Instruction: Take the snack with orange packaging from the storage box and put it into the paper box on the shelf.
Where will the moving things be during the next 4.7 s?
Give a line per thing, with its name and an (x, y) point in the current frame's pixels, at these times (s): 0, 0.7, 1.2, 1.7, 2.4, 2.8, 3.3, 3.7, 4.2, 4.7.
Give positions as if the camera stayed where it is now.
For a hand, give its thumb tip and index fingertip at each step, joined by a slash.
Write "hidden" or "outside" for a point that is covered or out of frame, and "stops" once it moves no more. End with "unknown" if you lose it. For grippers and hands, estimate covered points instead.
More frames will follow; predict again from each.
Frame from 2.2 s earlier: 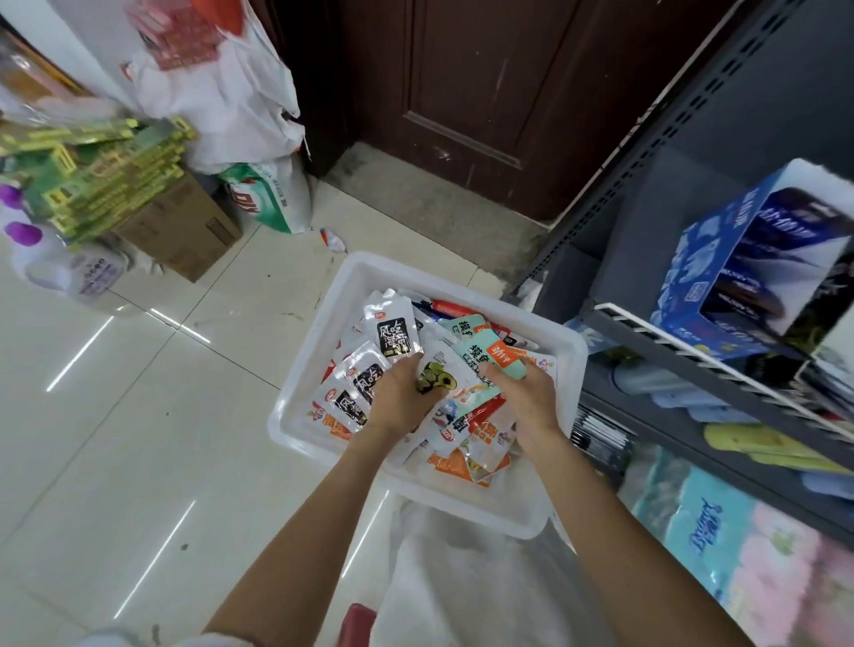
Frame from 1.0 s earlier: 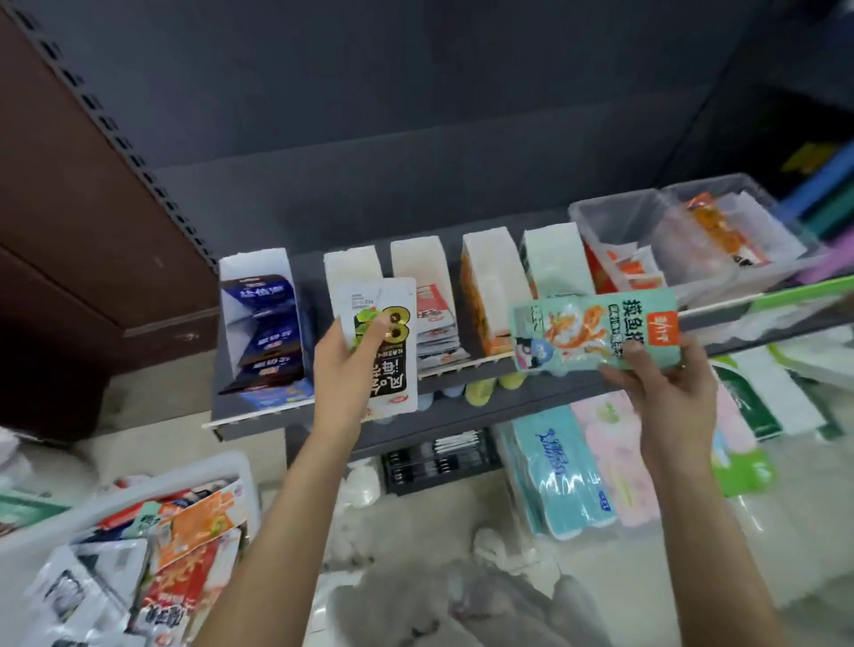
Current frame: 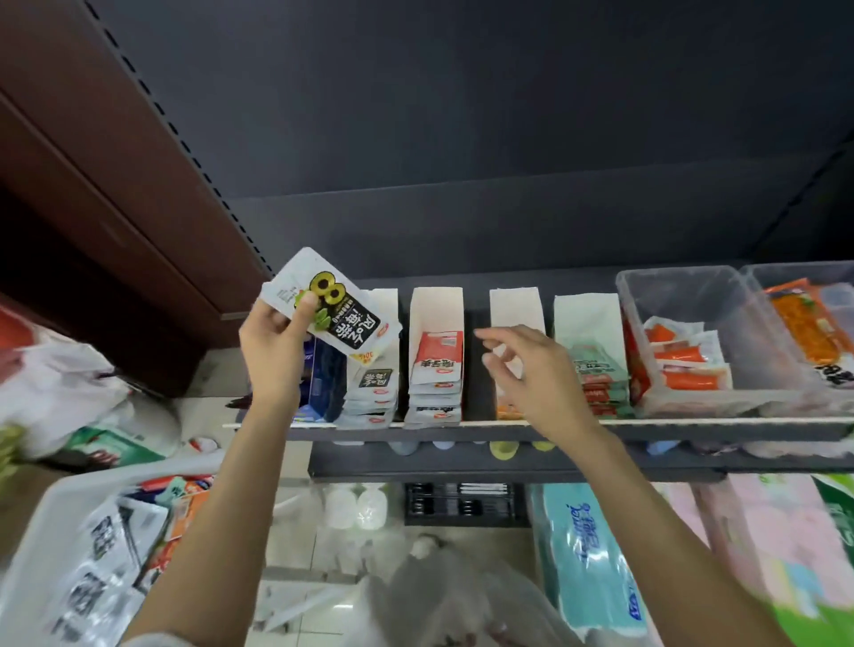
white seaweed snack packet: (332, 306) (347, 300) (364, 369) (336, 374) hidden hidden hidden hidden hidden hidden
white seaweed snack packet: hidden hidden hidden (111, 538) (111, 538) (112, 538) (133, 520) (92, 547) (68, 612) (93, 596)
white seaweed snack packet: hidden hidden hidden (93, 598) (93, 598) (89, 603) (65, 552) (69, 577) (73, 607) (100, 566)
white seaweed snack packet: hidden hidden hidden hidden hidden hidden hidden (22, 561) (22, 561) (51, 550)
left hand: (312, 293)/(306, 284) (322, 320)/(313, 305) (348, 356)/(343, 326) (209, 438)/(224, 447) (97, 593)/(65, 568) (97, 597)/(56, 568) (79, 553)/(68, 544) (80, 536)/(93, 525) (60, 608)/(39, 601) (85, 588)/(61, 582)
right hand: (487, 355)/(474, 332) (384, 298)/(390, 286) (376, 356)/(358, 350) (285, 434)/(277, 432) (124, 540)/(143, 497) (124, 542)/(147, 510) (144, 528)/(140, 519) (94, 558)/(99, 543) (116, 554)/(133, 510) (144, 545)/(159, 512)

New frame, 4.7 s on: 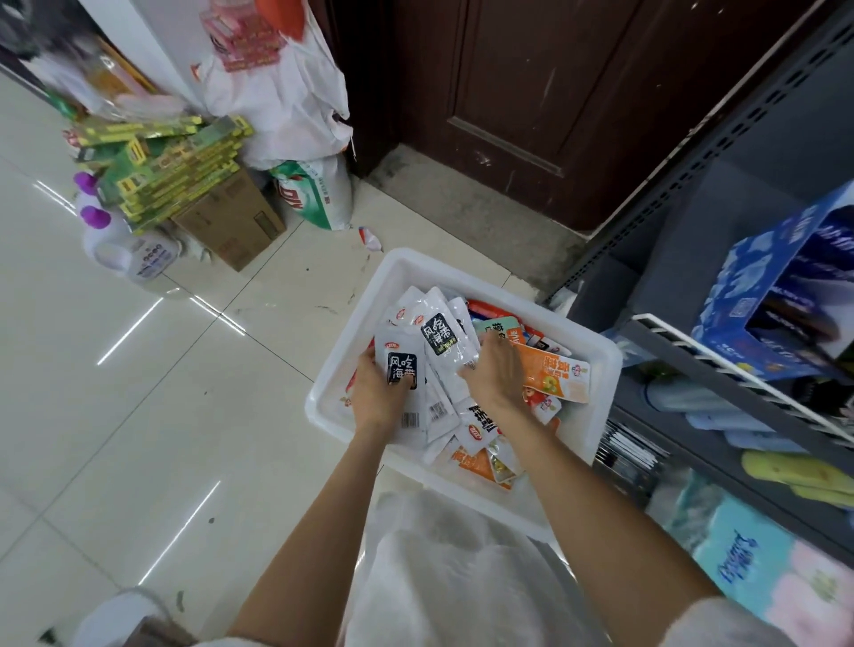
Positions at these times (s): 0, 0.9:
white seaweed snack packet: (402, 380) (675, 398)
white seaweed snack packet: (487, 389) (717, 384)
white seaweed snack packet: (443, 341) (759, 373)
left hand: (409, 374)/(378, 350) (658, 349)/(677, 369)
right hand: (460, 365)/(480, 341) (689, 461)/(686, 418)

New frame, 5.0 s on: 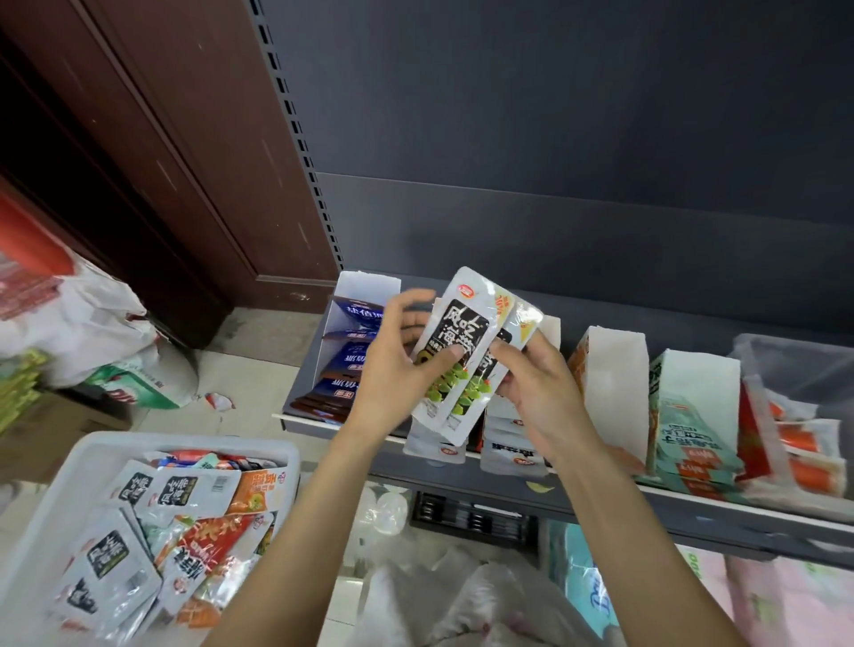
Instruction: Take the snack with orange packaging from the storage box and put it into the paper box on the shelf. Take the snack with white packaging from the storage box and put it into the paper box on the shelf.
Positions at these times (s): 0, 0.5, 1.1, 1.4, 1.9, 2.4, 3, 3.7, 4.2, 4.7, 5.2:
white seaweed snack packet: (496, 354) (580, 315) (490, 302) (451, 356) (441, 395) hidden hidden hidden hidden hidden hidden
white seaweed snack packet: (454, 347) (463, 331) (447, 384) (450, 386) hidden hidden hidden hidden hidden hidden hidden
white seaweed snack packet: (115, 560) (115, 560) (115, 560) (115, 560) (115, 560) (115, 560) (115, 560) (104, 528) (52, 514) (210, 514) (382, 442)
white seaweed snack packet: hidden hidden hidden hidden hidden hidden hidden (110, 586) (70, 546) (203, 573) (410, 493)
red and white snack packet: (203, 550) (203, 550) (203, 550) (203, 550) (203, 550) (203, 550) (203, 550) (208, 550) (155, 526) (272, 572) (686, 462)
left hand: (459, 347)/(441, 297) (449, 338)/(440, 333) (431, 384)/(440, 364) (428, 387)/(439, 380) (344, 422)/(336, 434) (82, 622)/(72, 612) (136, 564)/(102, 523) (115, 546)/(94, 493) (47, 531)/(74, 503) (202, 530)/(227, 480) (384, 461)/(385, 422)
right hand: (489, 338)/(479, 315) (602, 306)/(609, 287) (503, 307)/(503, 285) (467, 336)/(454, 329) (461, 391)/(440, 367) (236, 548)/(211, 546) (205, 555)/(165, 528) (175, 534)/(197, 505) (130, 509)/(155, 474) (268, 526)/(288, 522) (718, 501)/(751, 499)

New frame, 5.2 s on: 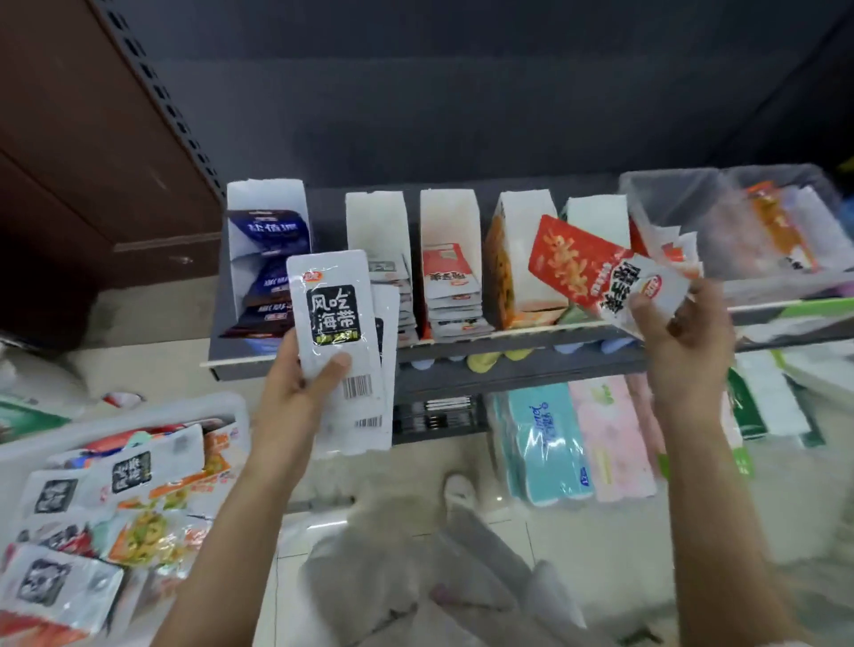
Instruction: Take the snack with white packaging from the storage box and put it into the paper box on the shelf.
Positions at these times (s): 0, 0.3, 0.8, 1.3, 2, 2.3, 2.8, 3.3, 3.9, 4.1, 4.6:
white seaweed snack packet: (336, 336) (404, 312) (454, 247) (426, 160) (487, 160) (380, 195) (380, 260) stops
white seaweed snack packet: (379, 374) (440, 395) (428, 264) (449, 229) (379, 221) (379, 261) (380, 272) hidden hidden hidden hidden
red and white snack packet: (604, 276) (468, 234) hidden hidden (446, 259) stops
orange and white snack packet: (157, 540) (157, 540) (157, 540) (157, 540) (157, 540) (157, 540) (157, 540) (157, 540) (157, 540) (152, 548) (76, 523)
orange and white snack packet: (210, 453) (210, 453) (210, 453) (210, 453) (210, 453) (210, 453) (210, 453) (210, 453) (210, 453) (165, 483) (178, 454)
left hand: (344, 355)/(333, 318) (414, 324)/(377, 295) (445, 292)/(428, 256) (420, 187)/(393, 158) (364, 221)/(361, 214) (364, 268)/(366, 261) (336, 262)/(333, 269) (168, 531)/(155, 522) (169, 522)/(121, 495) (153, 529)/(112, 502) (105, 514)/(92, 509)
right hand: (635, 292)/(660, 277) (498, 228)/(502, 224) (456, 235)/(450, 205) (459, 179)/(449, 139) (519, 141)/(516, 104) (394, 179)/(371, 153) (394, 240)/(385, 211) (295, 446)/(264, 439) (185, 479)/(192, 437) (154, 520)/(189, 449) (188, 467)/(198, 441)

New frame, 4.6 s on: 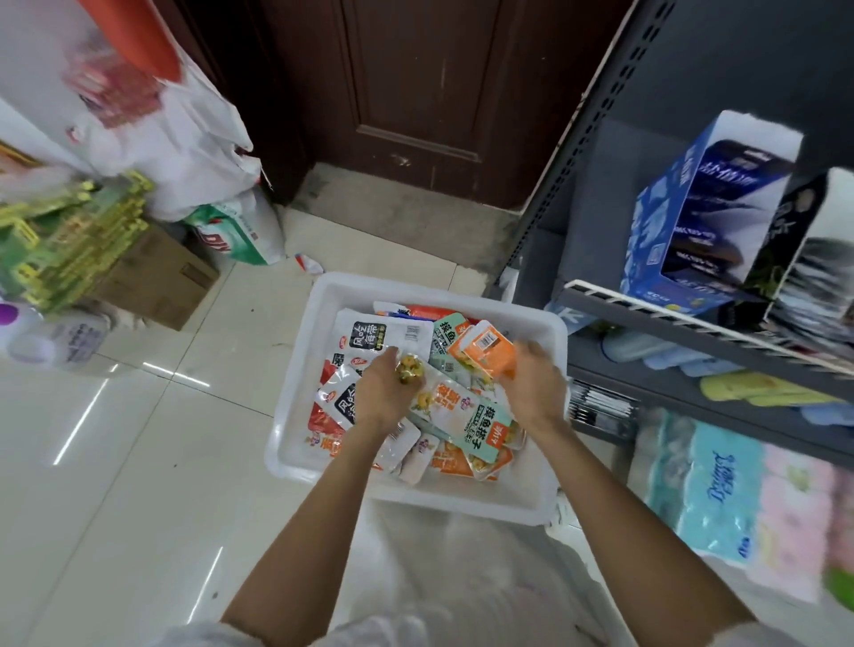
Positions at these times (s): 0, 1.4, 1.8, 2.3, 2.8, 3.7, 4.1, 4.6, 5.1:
orange and white snack packet: (408, 371) outside outside outside outside outside outside hidden hidden
orange and white snack packet: (464, 350) outside outside outside outside outside outside outside outside
orange and white snack packet: (490, 351) outside outside outside outside outside outside outside outside
left hand: (420, 373)/(405, 363) outside outside outside outside outside outside outside outside
right hand: (497, 367)/(511, 347) outside outside outside outside outside outside outside outside

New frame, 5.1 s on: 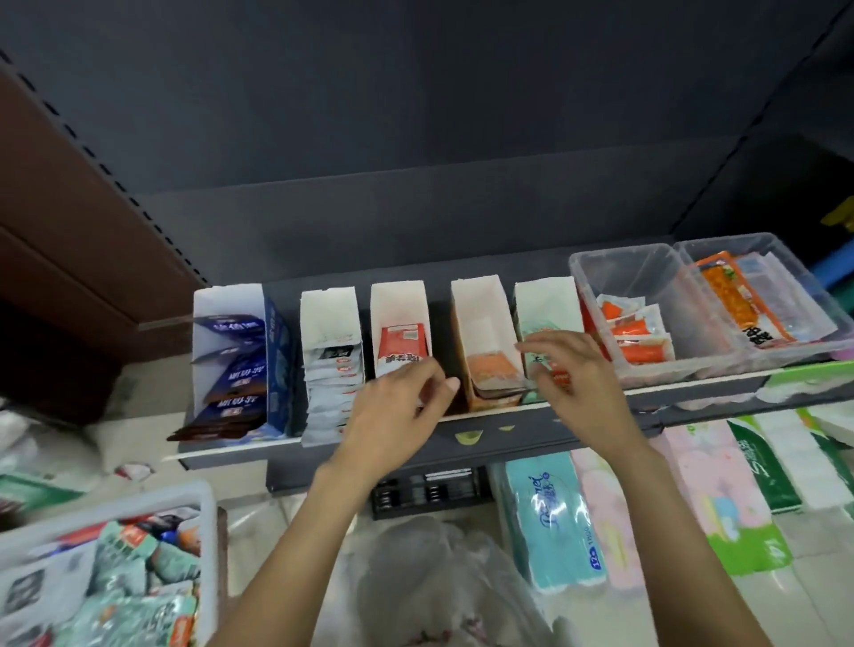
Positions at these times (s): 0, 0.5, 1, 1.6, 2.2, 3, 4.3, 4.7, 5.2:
mint green snack packet: hidden hidden (94, 638) (140, 605) (154, 576) (51, 602) (480, 464) (473, 373) (465, 271)
mint green and orange snack packets: hidden hidden hidden (99, 639) (98, 622) (60, 585) (316, 529) (278, 447) (306, 396)
left hand: (457, 376)/(442, 392) (86, 634)/(75, 620) outside (87, 636)/(93, 580) (88, 606)/(101, 573) (28, 553)/(65, 537) (298, 504)/(275, 483) (256, 423)/(234, 404) (287, 374)/(283, 363)
right hand: (534, 364)/(519, 345) (249, 553)/(217, 545) outside/(128, 589) (145, 618)/(163, 570) (152, 576)/(165, 570) (39, 601)/(80, 560) (494, 454)/(493, 473) (507, 370)/(499, 371) (507, 277)/(520, 264)

